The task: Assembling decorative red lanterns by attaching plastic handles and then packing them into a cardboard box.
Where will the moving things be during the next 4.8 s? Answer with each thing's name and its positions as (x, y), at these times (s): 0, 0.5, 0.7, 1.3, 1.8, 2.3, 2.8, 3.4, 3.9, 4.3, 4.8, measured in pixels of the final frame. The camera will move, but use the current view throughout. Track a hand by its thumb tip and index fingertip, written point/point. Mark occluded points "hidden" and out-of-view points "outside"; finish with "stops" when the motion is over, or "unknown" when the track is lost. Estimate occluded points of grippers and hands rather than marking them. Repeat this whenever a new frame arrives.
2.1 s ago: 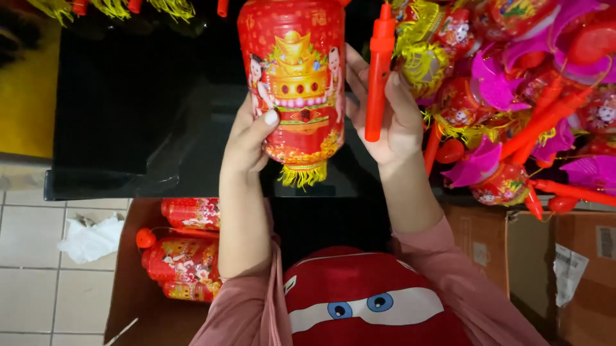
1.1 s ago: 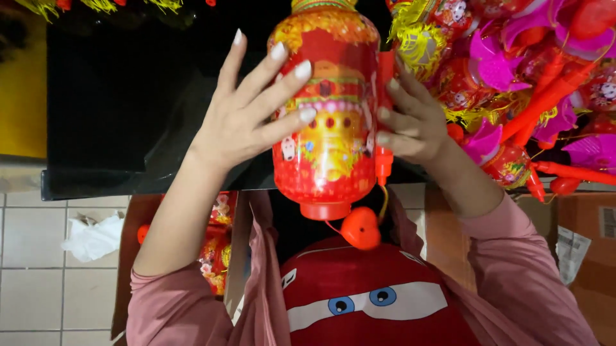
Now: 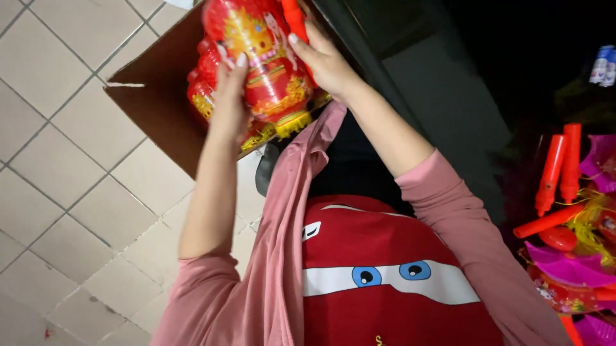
red cylindrical lantern with yellow tassel: (260, 60) (261, 45) (261, 43) (264, 54) stops
red plastic lantern handle: (296, 24) (318, 36) (311, 45) stops
red cylindrical lantern with yellow tassel: hidden hidden hidden hidden outside outside outside outside outside outside (613, 105)
red plastic lantern handle: outside outside outside outside outside hidden hidden (562, 160) (577, 151) (561, 152) (544, 153)
left hand: (244, 60)/(243, 47) (270, 67)/(231, 56) (271, 61)/(216, 39) unknown
right hand: (290, 38)/(285, 6) (279, 36)/(289, 11) (285, 62)/(287, 26) (495, 38)/(520, 14) (517, 28)/(544, 10) outside (609, 143)/outside outside (581, 153)/outside (587, 158)/outside (580, 151)/outside

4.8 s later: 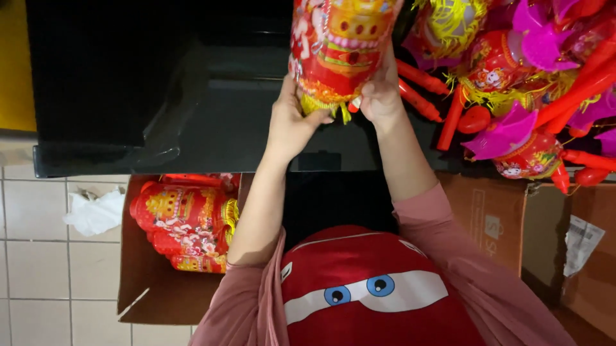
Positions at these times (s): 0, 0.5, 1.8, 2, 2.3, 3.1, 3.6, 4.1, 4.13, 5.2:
red cylindrical lantern with yellow tassel: (340, 48) (345, 45) (297, 47) (293, 49) (300, 52) (310, 57) (316, 61) (322, 62) (323, 62) (312, 63)
red plastic lantern handle: (354, 104) (357, 101) (368, 69) (365, 59) (363, 57) (374, 61) (387, 67) (387, 63) (387, 62) (382, 56)
left hand: (333, 105)/(311, 69) (331, 102)/(270, 32) (274, 72)/(285, 47) (272, 76)/(283, 48) (268, 78)/(285, 54) (280, 83)/(299, 57) (290, 96)/(304, 53) (299, 100)/(302, 57) (298, 97)/(303, 59) (286, 85)/(302, 58)
right hand: (360, 87)/(367, 19) (358, 89)/(374, 14) (364, 61)/(350, 24) (371, 55)/(356, 24) (369, 60)/(364, 27) (377, 67)/(360, 34) (400, 67)/(370, 51) (401, 66)/(369, 49) (398, 66)/(366, 51) (393, 57)/(360, 58)

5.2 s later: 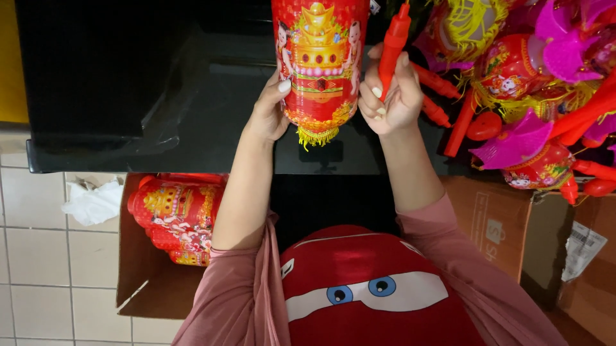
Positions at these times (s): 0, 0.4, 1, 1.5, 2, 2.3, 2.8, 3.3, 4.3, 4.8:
red cylindrical lantern with yellow tassel: (319, 62) (322, 64) (339, 94) (314, 145) (307, 83) (280, 72) (260, 56) stops
red plastic lantern handle: (392, 53) (397, 53) (403, 73) (391, 126) (382, 73) (386, 70) (386, 80) (371, 67) stops
left hand: (291, 84)/(308, 55) (292, 89)/(302, 50) (316, 122)/(291, 25) (305, 143)/(297, 98) (301, 120)/(307, 69) (285, 75)/(267, 67) (384, 116)/(358, 84) (360, 46)/(370, 35) (346, 46)/(357, 35) (346, 47)/(357, 37)
right hand: (404, 58)/(369, 57) (412, 59)/(374, 65) (411, 124)/(402, 87) (372, 157)/(380, 152) (393, 57)/(380, 48) (396, 51)/(378, 54) (391, 80)/(383, 70) (389, 96)/(376, 93) (390, 96)/(402, 75) (396, 102)/(401, 78)

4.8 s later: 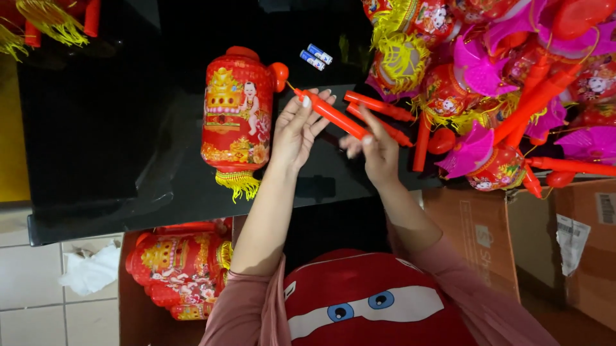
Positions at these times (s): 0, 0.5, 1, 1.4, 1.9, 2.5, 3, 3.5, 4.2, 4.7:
red plastic lantern handle: (333, 114) (324, 113) (325, 112) (301, 116) (308, 112) (316, 118) (311, 136) (311, 138) (312, 130) (314, 130)
blue and white AA battery: (312, 61) (312, 61) (312, 61) (310, 57) (317, 78) (320, 108) hidden hidden hidden hidden
blue and white AA battery: (320, 54) (320, 54) (320, 54) (320, 54) (320, 54) hidden hidden hidden (324, 109) (323, 116)
left hand: (308, 100)/(316, 90) (301, 99)/(309, 90) (321, 104)/(309, 100) (292, 99)/(292, 106) (293, 100)/(297, 108) (304, 106)/(303, 113) (301, 117)/(302, 121) (302, 118)/(303, 124) (302, 110)/(306, 119) (301, 109)/(309, 115)
right hand: (361, 137)/(360, 117) (350, 135)/(351, 118) (337, 134)/(338, 120) (311, 68)/(315, 51) (323, 86)/(318, 77) (324, 99)/(316, 92) (330, 35)/(336, 34) (349, 26)/(345, 22) (323, 117)/(324, 94) (326, 121)/(327, 100)

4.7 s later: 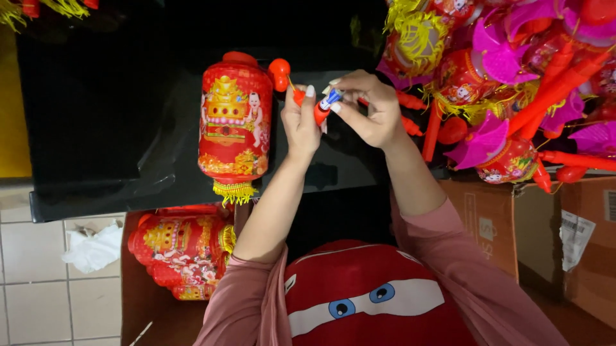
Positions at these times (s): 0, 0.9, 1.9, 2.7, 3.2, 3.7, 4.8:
red plastic lantern handle: (321, 113) (314, 106) (325, 103) (331, 105) (333, 105) (327, 96) (332, 107)
blue and white AA battery: (330, 99) (312, 93) (311, 88) hidden hidden hidden hidden
left hand: (307, 90)/(316, 97) (298, 90)/(309, 92) (307, 75)/(312, 75) (317, 82)/(321, 74) stops
right hand: (334, 104)/(335, 81) (320, 121)/(322, 94) (330, 113)/(327, 88) (337, 104)/(329, 90) (340, 102)/(331, 97) (327, 110)/(334, 95) (339, 101)/(329, 103)

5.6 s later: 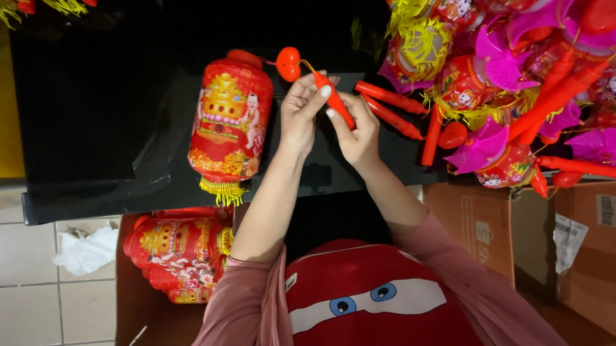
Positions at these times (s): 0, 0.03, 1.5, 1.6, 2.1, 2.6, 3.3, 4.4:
red plastic lantern handle: (334, 100) (334, 98) (336, 112) (337, 112) (337, 113) (338, 112) (340, 106) (346, 108)
left hand: (326, 88)/(324, 72) (326, 88)/(324, 71) (338, 99)/(335, 91) (340, 100)/(337, 92) (338, 97)/(337, 93) (340, 98)/(340, 92) (338, 94)/(343, 86) (344, 93)/(351, 89)
right hand: (330, 112)/(336, 95) (333, 110)/(336, 94) (343, 109)/(331, 133) (345, 109)/(332, 134) (342, 109)/(329, 132) (344, 108)/(331, 131) (348, 105)/(333, 125) (349, 99)/(336, 116)

